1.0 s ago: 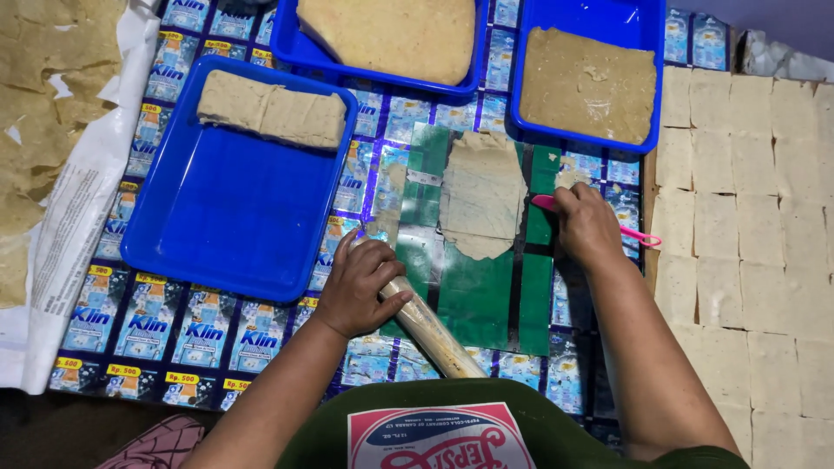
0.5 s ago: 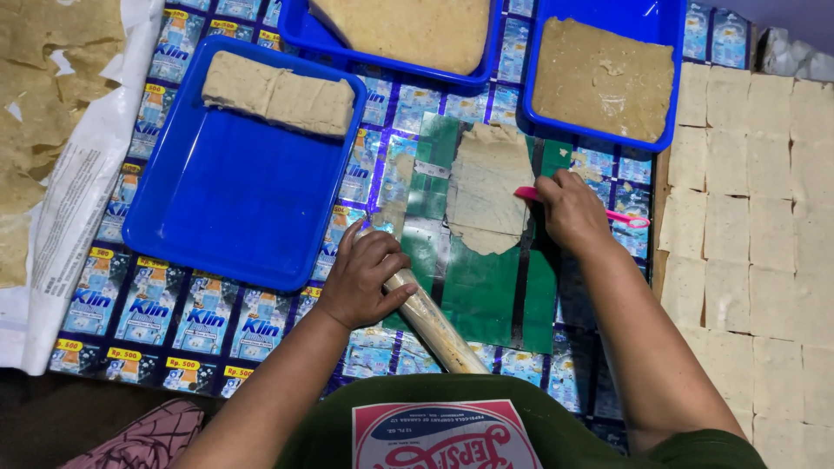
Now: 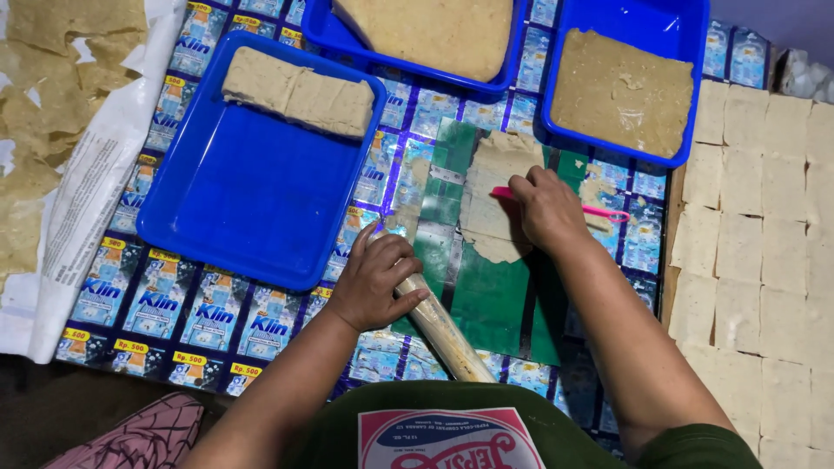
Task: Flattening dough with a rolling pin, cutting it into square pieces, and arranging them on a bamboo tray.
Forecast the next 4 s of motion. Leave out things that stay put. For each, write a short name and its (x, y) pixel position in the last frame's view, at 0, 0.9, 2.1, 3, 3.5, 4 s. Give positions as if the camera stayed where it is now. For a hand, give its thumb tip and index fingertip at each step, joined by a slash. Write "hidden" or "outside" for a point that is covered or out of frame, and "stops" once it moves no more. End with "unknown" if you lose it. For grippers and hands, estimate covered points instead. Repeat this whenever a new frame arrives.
pink plastic spatula: (558, 205) (487, 317) (513, 258) (626, 205) (620, 282) (559, 278)
rolling pin: (431, 317) (436, 337) (424, 307) (422, 306) (429, 317) (430, 329)
left hand: (431, 292)/(417, 271) (422, 289)/(417, 285) (419, 288)/(419, 275) (415, 289)/(417, 276) (415, 290)/(417, 278) (409, 295)/(412, 283)
right hand: (514, 197)/(520, 198) (480, 272)/(491, 272) (497, 219)/(509, 212) (591, 192)/(592, 184) (580, 255)/(591, 260) (516, 255)/(533, 255)

